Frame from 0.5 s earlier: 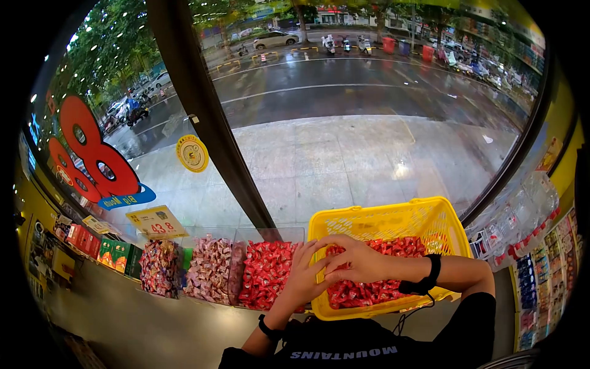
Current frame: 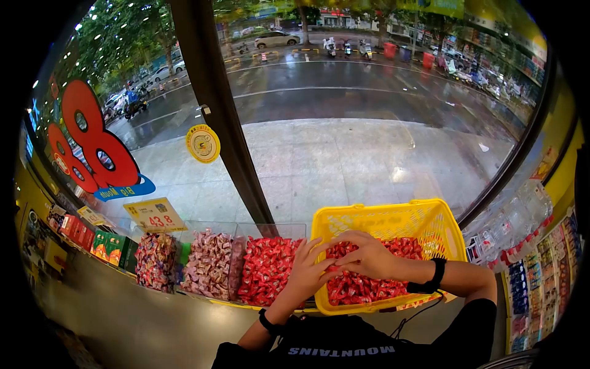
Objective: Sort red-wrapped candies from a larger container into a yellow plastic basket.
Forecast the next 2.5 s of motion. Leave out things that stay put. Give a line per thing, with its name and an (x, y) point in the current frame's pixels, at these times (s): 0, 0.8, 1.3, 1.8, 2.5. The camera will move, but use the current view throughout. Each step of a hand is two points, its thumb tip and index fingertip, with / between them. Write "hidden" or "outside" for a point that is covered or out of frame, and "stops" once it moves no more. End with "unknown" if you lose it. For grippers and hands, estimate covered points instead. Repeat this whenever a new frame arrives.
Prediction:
left hand: (338, 274)/(336, 261) (286, 275)/(280, 273) (294, 265)/(292, 255) (412, 245)/(413, 237) (375, 255)/(373, 252)
right hand: (342, 272)/(338, 264) (363, 289)/(363, 279) (387, 288)/(390, 281) (417, 280)/(421, 274) (425, 275)/(426, 270)

